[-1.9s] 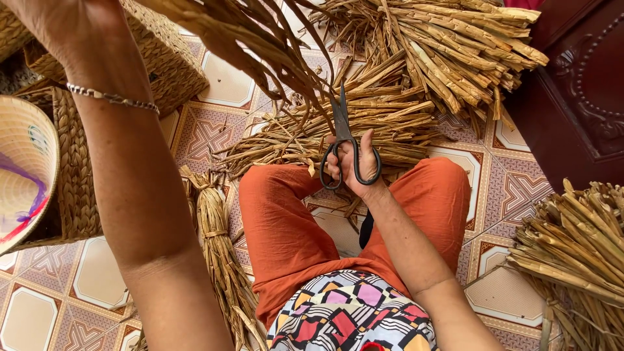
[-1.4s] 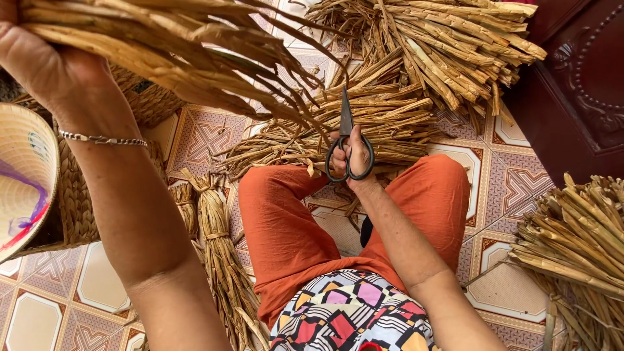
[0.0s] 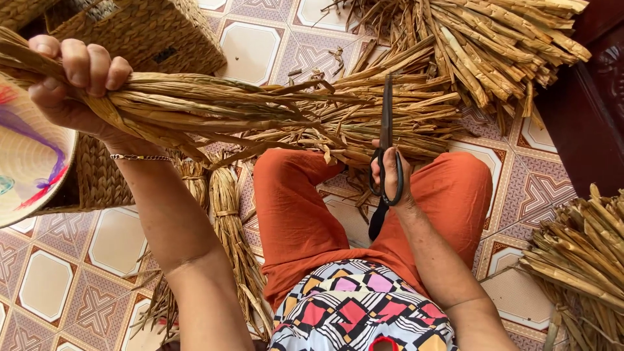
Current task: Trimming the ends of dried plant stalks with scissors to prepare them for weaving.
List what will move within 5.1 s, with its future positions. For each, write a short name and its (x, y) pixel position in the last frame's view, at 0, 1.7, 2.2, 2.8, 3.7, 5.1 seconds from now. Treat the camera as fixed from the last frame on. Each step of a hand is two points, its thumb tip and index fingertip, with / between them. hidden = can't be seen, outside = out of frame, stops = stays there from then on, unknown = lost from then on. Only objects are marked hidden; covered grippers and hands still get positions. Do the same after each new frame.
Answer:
black-handled scissors: (387, 144) (376, 157) (375, 152) (363, 119) (308, 132) (477, 145)
bunch of thin dried stalks: (166, 102) (25, 267) (233, 265) (240, 228) (244, 243) hidden
left hand: (55, 79)/(44, 50) (71, 194)/(62, 176) (260, 202)/(260, 197) (277, 187)/(242, 179) (267, 212)/(244, 206) (363, 151)/(364, 145)
right hand: (393, 150)/(374, 144) (366, 161)/(374, 157) (370, 158)/(372, 157) (360, 129)/(359, 118) (298, 136)/(314, 129) (481, 145)/(463, 143)

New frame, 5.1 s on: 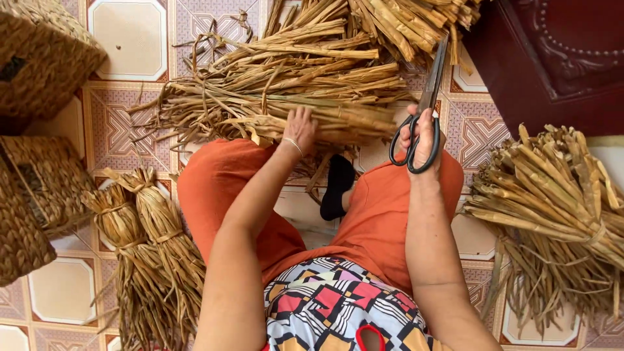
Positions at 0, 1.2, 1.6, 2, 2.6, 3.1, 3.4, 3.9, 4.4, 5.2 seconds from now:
black-handled scissors: (425, 112) (410, 47) (369, 58) (368, 60) (386, 56) (385, 53) (394, 57) (369, 56) (348, 56) (331, 94)
bunch of wide dried stalks: (327, 117) (360, 65) (325, 76) (310, 73) (332, 86) (311, 84) (326, 93) (313, 82) (317, 90) (292, 82)
left hand: (310, 131)/(309, 124) (335, 135)/(334, 115) (295, 44)/(317, 52) (288, 43)/(291, 31) (333, 82)/(335, 70) (315, 66)/(308, 56) (340, 105)/(335, 83) (318, 66)/(317, 63) (332, 91)/(333, 81) (306, 67)/(298, 60)
right hand: (429, 113)/(410, 111) (362, 70)/(373, 50) (335, 103)/(341, 68) (328, 102)/(340, 70) (347, 82)/(354, 58) (348, 76)/(364, 50) (350, 68)/(366, 48) (331, 86)/(349, 57) (313, 110)/(330, 60) (332, 111)/(332, 85)

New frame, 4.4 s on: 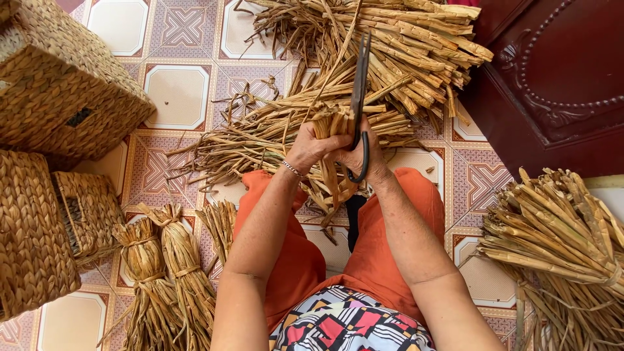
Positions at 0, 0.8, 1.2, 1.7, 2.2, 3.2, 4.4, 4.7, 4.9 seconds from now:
black-handled scissors: (358, 109) (343, 139) (343, 140) (374, 118) (386, 111) (343, 134) (362, 109) (362, 109) (385, 106)
bunch of wide dried stalks: (331, 137) (310, 130) (311, 131) (325, 136) (339, 139) (307, 125) (318, 131) (324, 135) (327, 137)
left hand: (345, 137)/(346, 129) (322, 118)/(316, 112) (325, 120)/(319, 112) (336, 125)/(337, 122) (356, 153)/(352, 120) (317, 115)/(311, 106) (331, 121)/(327, 114) (331, 120)/(335, 112) (331, 121)/(336, 114)
right hand: (327, 153)/(342, 112) (344, 154)/(345, 132) (342, 153)/(344, 138) (345, 145)/(354, 127) (351, 132)/(371, 110) (340, 143)/(341, 126) (342, 137)/(356, 108) (347, 135)/(359, 109) (355, 131)/(369, 106)

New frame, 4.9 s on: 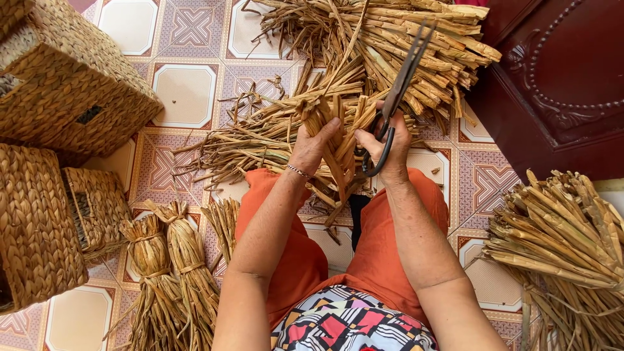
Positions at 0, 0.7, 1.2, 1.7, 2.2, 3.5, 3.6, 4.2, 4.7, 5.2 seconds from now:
black-handled scissors: (390, 105) (395, 105) (389, 107) (409, 105) (343, 134) (340, 134) (340, 134) (377, 110) (381, 104) (387, 110)
bunch of wide dried stalks: (331, 137) (335, 138) (335, 134) (336, 136) (308, 122) (307, 124) (308, 124) (328, 133) (334, 138) (338, 127)
left hand: (336, 120)/(340, 114) (344, 134)/(348, 125) (350, 134)/(344, 118) (349, 134)/(349, 126) (315, 110)/(311, 104) (317, 112)/(315, 107) (316, 112)/(315, 106) (339, 122)/(340, 111) (337, 137)/(351, 139) (351, 127)/(340, 106)
right hand: (359, 131)/(373, 106) (356, 126)/(378, 103) (361, 130)/(373, 105) (372, 124)/(385, 100) (338, 144)/(343, 125) (339, 149)/(342, 129) (338, 150)/(343, 130) (350, 133)/(360, 113) (344, 139)/(366, 104) (346, 136)/(368, 109)

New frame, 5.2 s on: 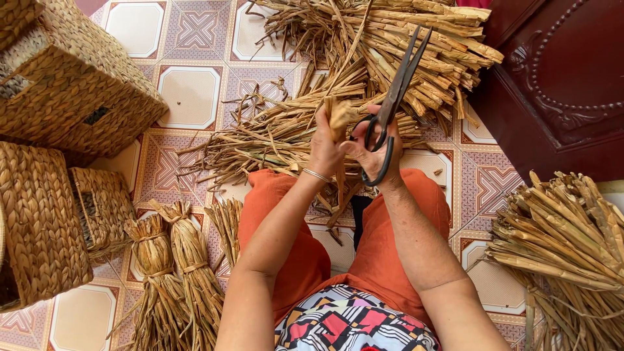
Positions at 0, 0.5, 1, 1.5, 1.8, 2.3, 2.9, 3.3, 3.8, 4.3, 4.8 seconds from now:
black-handled scissors: (388, 109) (395, 103) (391, 103) (354, 126) (342, 137) (342, 139) (340, 145) (343, 140) stops
bunch of wide dried stalks: (339, 127) (344, 132) (343, 132) (312, 111) (300, 110) (302, 111) (301, 113) (304, 114) (307, 114) (301, 112) (305, 118)
left hand: (352, 127)/(341, 106) (350, 143)/(335, 99) (351, 134)/(351, 123) (318, 108)/(314, 106) (310, 105)/(302, 102) (309, 107)/(309, 105) (311, 110)/(310, 106) (311, 110)/(310, 106) (315, 108)/(321, 110) (303, 104)/(307, 99) (315, 108)/(317, 107)
right hand: (347, 135)/(369, 109) (365, 128)/(378, 105) (362, 127)/(372, 105) (354, 138)/(348, 125) (338, 149)/(342, 131) (339, 151)/(347, 128) (335, 157)/(344, 135) (343, 152)/(342, 142) (346, 155)/(344, 134) (343, 157)/(343, 137) (343, 156)/(348, 133)

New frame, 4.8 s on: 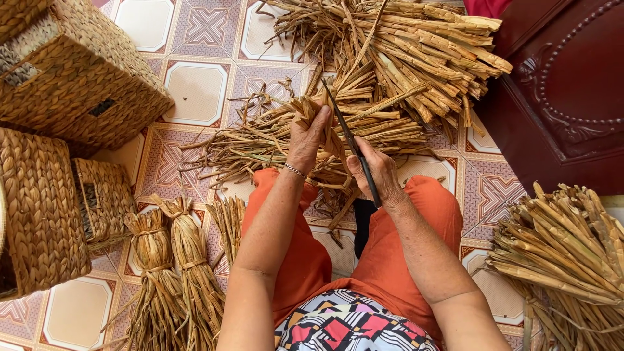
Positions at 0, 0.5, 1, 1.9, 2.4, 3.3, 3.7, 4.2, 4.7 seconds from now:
black-handled scissors: (353, 143) (384, 127) (394, 143) (385, 129) (349, 145) (358, 143) (356, 143) (382, 115) (357, 112)
bunch of wide dried stalks: (314, 117) (305, 118) (297, 115) (295, 113) (300, 98) (317, 107) (317, 109) (289, 114) (277, 115)
left hand: (325, 108)/(327, 107) (316, 102)/(312, 96) (309, 102)/(313, 104) (310, 103)/(310, 101) (307, 82)/(305, 80) (330, 101)/(333, 100) (329, 102)/(332, 101) (290, 89)/(294, 92) (292, 101)/(288, 96)
right hand: (350, 157)/(356, 135) (382, 132)/(370, 133) (398, 119)/(386, 135) (377, 117)/(377, 128) (348, 161)/(355, 132) (351, 162)/(363, 127) (349, 162)/(361, 129) (380, 114)/(370, 118) (348, 96)/(351, 111)

